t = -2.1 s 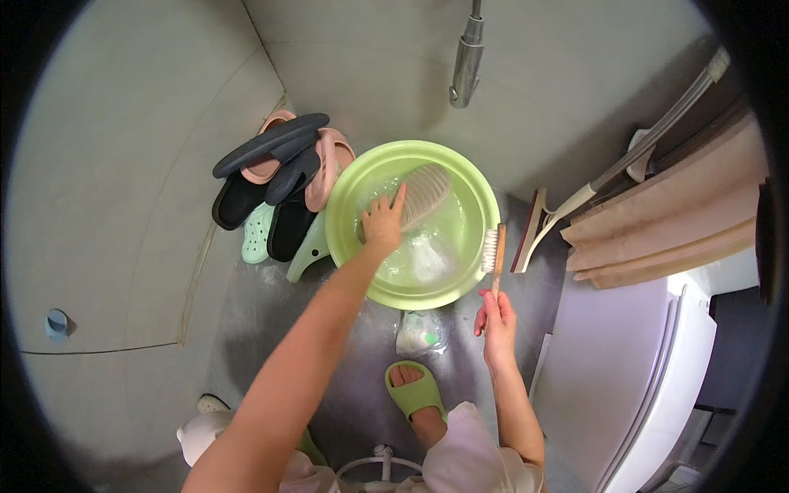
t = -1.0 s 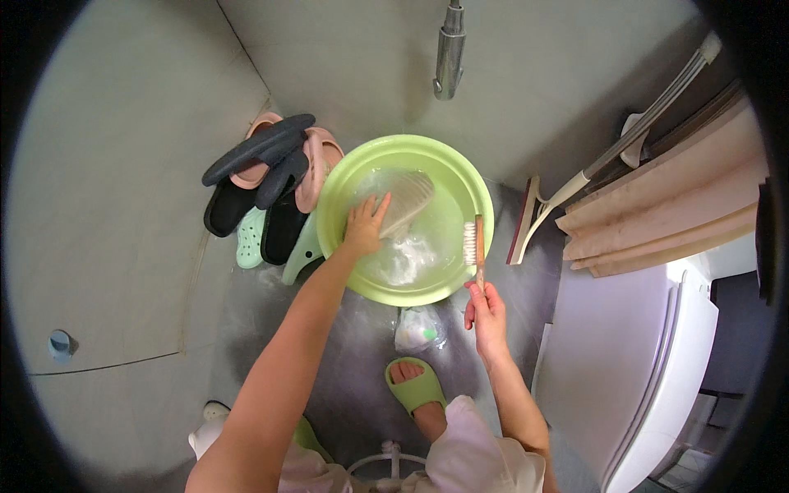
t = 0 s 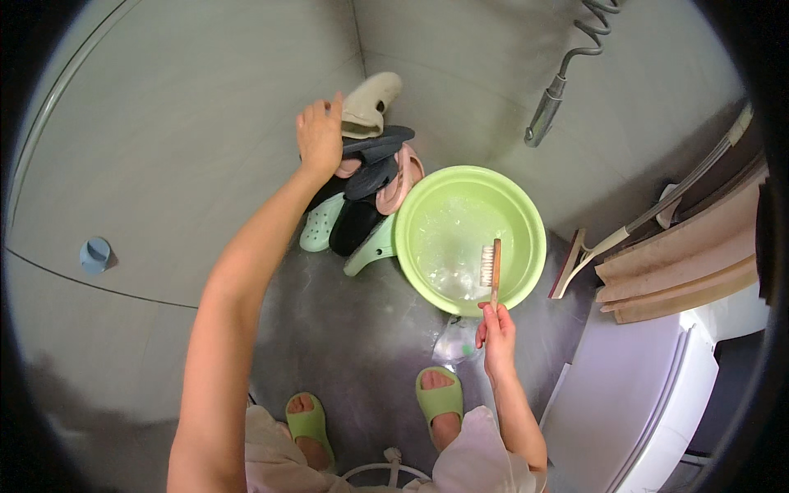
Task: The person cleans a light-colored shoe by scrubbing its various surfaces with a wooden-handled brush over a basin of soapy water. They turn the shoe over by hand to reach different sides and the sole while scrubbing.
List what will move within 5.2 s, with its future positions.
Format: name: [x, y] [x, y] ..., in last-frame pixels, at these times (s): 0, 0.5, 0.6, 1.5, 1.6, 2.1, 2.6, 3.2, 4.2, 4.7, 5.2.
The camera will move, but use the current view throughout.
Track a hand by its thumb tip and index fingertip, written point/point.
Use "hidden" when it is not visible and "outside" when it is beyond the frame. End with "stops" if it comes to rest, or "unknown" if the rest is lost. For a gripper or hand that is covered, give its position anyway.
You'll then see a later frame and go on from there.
wooden-handled brush: [494, 269] [389, 283] [323, 326] [281, 339] [339, 287] [561, 280] [554, 289] [546, 309] [507, 338] [460, 336] [460, 341]
beige clog: [360, 108] [335, 124] stops
beige clog: hidden [234, 419] [234, 419] [249, 380] [263, 348] [461, 237] [467, 246] [473, 266] [460, 218] [494, 214] [431, 222]
left hand: [339, 130]/[346, 99] [241, 293]/[236, 268] [204, 335]/[198, 315] [250, 372]/[251, 362] [255, 359]/[260, 347] [465, 254]/[472, 237] [458, 289]/[456, 278] [442, 284]/[466, 256] [442, 252]/[451, 212] [456, 245]/[479, 212] [433, 231]/[437, 225]
right hand: [488, 305]/[479, 306] [410, 338]/[403, 336] [365, 372]/[366, 367] [324, 379]/[327, 376] [374, 339]/[369, 337] [545, 308]/[529, 305] [543, 319]/[531, 317] [537, 335]/[527, 336] [505, 366]/[505, 361] [467, 365]/[467, 344] [466, 369]/[465, 349]

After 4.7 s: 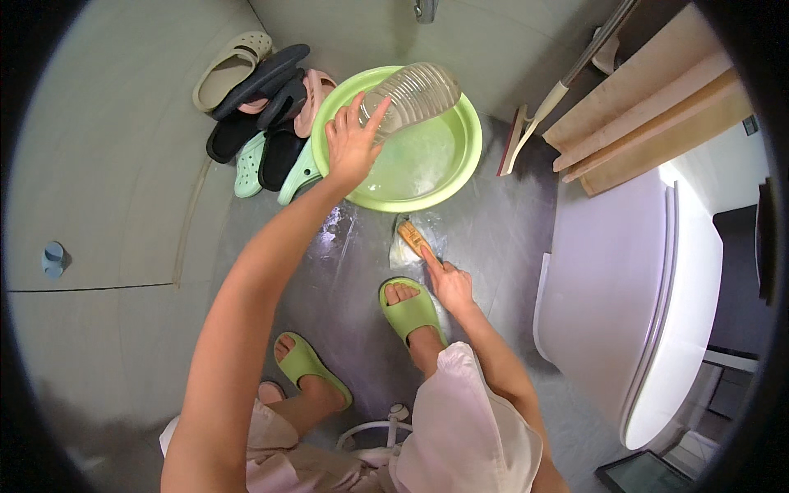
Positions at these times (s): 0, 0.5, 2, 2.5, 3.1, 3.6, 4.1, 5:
wooden-handled brush: [417, 243] [419, 248] [117, 282] [122, 209] [151, 143] [147, 235] [153, 239] [158, 243]
beige clog: [407, 99] [339, 122] [206, 130] [200, 137] [177, 199] [169, 214] [151, 224] [146, 198]
left hand: [379, 144]/[388, 100] [340, 130]/[351, 127] [207, 245]/[173, 203] [197, 245]/[169, 196] [177, 276]/[147, 232] [173, 285]/[135, 251] [172, 264]/[72, 231] [157, 269]/[123, 232]
right hand: [435, 273]/[426, 249] [434, 278]/[426, 255] [236, 328]/[131, 332] [248, 267]/[147, 244] [264, 256]/[180, 183] [251, 298]/[173, 257] [241, 331]/[179, 289] [253, 334]/[186, 289]

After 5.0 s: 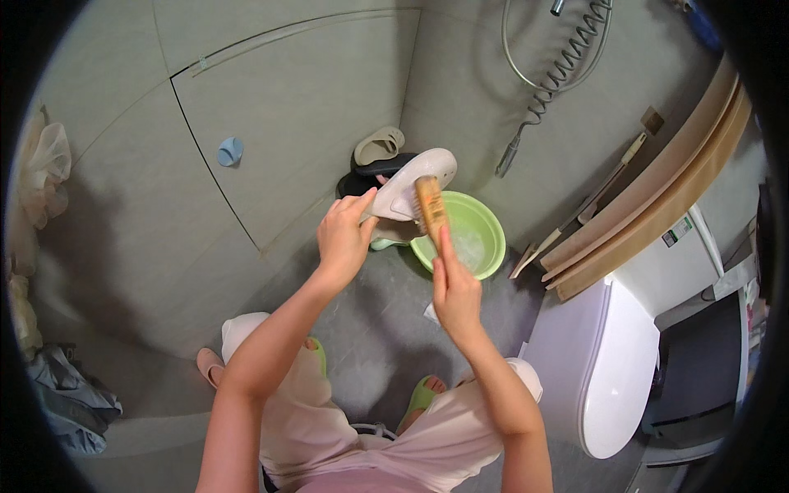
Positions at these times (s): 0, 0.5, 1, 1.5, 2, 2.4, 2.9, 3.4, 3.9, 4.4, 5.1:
wooden-handled brush: [432, 208] [432, 209] [431, 207] [419, 207] [422, 210] [387, 228] [472, 197] [485, 190] [437, 201] [435, 205] [431, 198]
beige clog: [407, 190] [403, 188] [400, 188] [407, 196] [420, 217] [417, 213] [415, 217] [419, 227] [417, 227] [404, 240] [379, 218]
left hand: [374, 219]/[374, 191] [371, 216]/[368, 189] [368, 218]/[366, 191] [373, 224]/[373, 196] [378, 235]/[374, 173] [374, 228]/[358, 164] [379, 236]/[382, 209] [395, 242]/[397, 224] [393, 230]/[410, 217] [401, 236]/[393, 217] [366, 232]/[361, 195]
right hand: [434, 261]/[444, 225] [434, 263]/[444, 228] [432, 264]/[439, 230] [432, 259]/[438, 225] [431, 262]/[442, 226] [410, 277]/[416, 241] [463, 244]/[474, 212] [471, 237]/[487, 207] [442, 252]/[455, 220] [439, 251]/[456, 217] [432, 257]/[443, 220]

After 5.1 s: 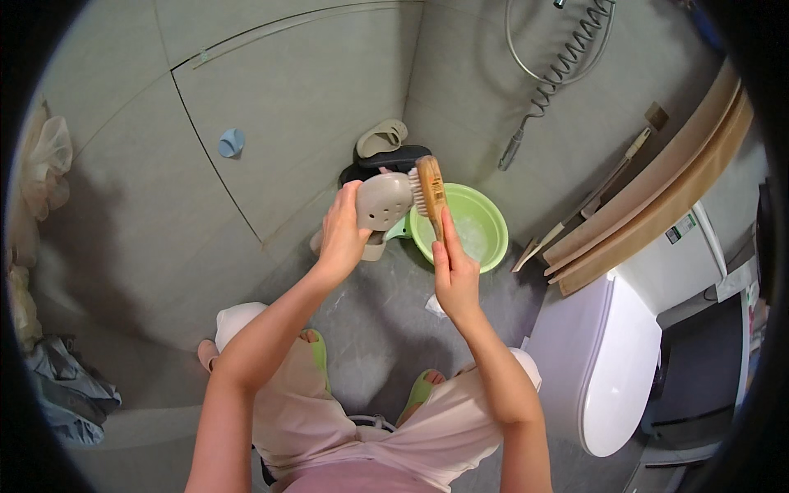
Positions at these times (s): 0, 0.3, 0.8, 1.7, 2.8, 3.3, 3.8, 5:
wooden-handled brush: [432, 190] [437, 192] [433, 191] [460, 301] [462, 204] [417, 190] [421, 193] [437, 200]
beige clog: [380, 210] [373, 205] [374, 209] [382, 272] [384, 232] [356, 201] [365, 217] [375, 209]
left hand: [367, 223]/[362, 186] [365, 225]/[369, 184] [359, 227]/[375, 188] [364, 269]/[376, 240] [382, 258]/[372, 206] [348, 230]/[348, 183] [364, 242]/[366, 191] [359, 235]/[368, 188]
right hand: [432, 249]/[444, 212] [437, 253]/[448, 215] [433, 251]/[444, 214] [450, 319]/[467, 307] [469, 254]/[471, 224] [420, 260]/[432, 216] [420, 260]/[428, 220] [435, 258]/[449, 219]

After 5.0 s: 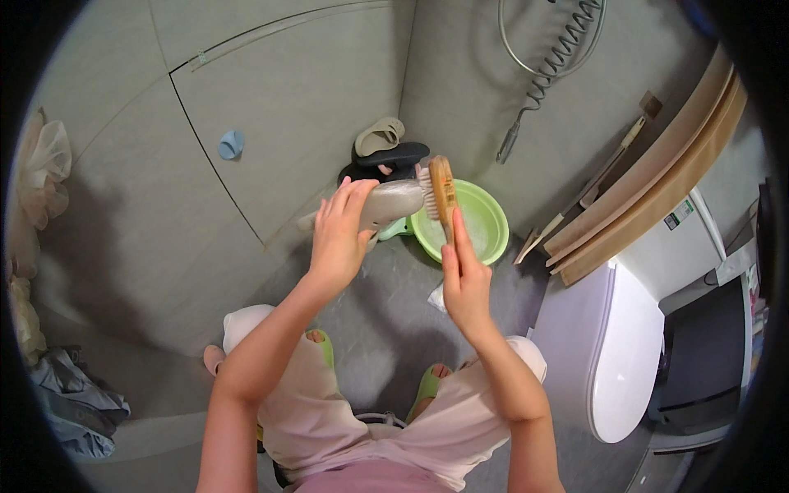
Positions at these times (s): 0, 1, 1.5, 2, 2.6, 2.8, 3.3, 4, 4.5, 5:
wooden-handled brush: [441, 192] [436, 189] [433, 190] [390, 207] [401, 211] [403, 212] [429, 193] [410, 208] [422, 200] [448, 189]
beige clog: [380, 203] [385, 212] [392, 215] [396, 239] [392, 243] [393, 244] [390, 242] [392, 241] [395, 245] [395, 237]
left hand: [364, 230]/[372, 183] [385, 241]/[373, 184] [389, 241]/[370, 186] [401, 242]/[383, 196] [394, 239]/[376, 192] [395, 238]/[377, 190] [392, 239]/[376, 190] [391, 229]/[377, 186] [395, 234]/[381, 195] [388, 239]/[378, 189]
right hand: [441, 250]/[454, 210] [442, 250]/[456, 211] [442, 250]/[454, 210] [425, 253]/[424, 218] [428, 257]/[424, 224] [434, 254]/[433, 221] [440, 246]/[445, 210] [436, 258]/[431, 226] [441, 250]/[448, 213] [449, 243]/[460, 206]

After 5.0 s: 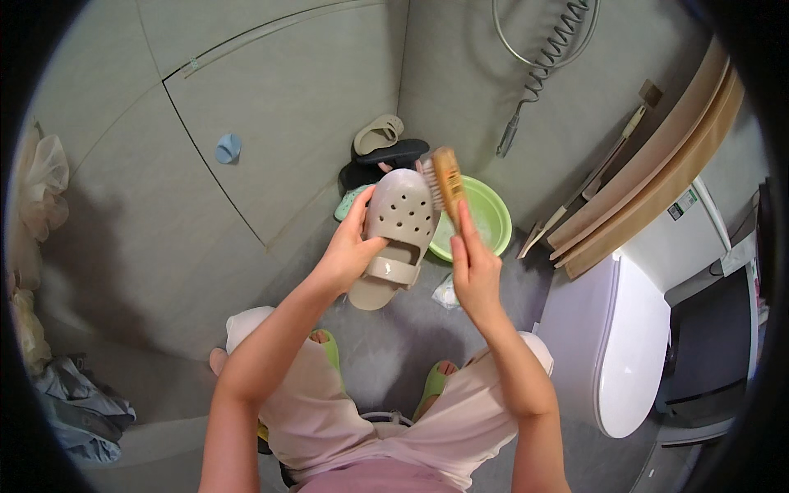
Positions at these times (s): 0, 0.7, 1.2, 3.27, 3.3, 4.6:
wooden-handled brush: [448, 185] [436, 191] [438, 189] [409, 207] [408, 207] [419, 197]
beige clog: [396, 235] [370, 208] [377, 210] [396, 243] [394, 244] [384, 238]
left hand: [388, 238]/[377, 187] [342, 219]/[369, 179] [351, 217]/[355, 169] [389, 228]/[373, 188] [388, 227]/[372, 188] [383, 230]/[367, 179]
right hand: [450, 240]/[460, 202] [451, 253]/[455, 213] [450, 247]/[457, 208] [434, 254]/[437, 219] [435, 252]/[438, 216] [434, 252]/[432, 218]

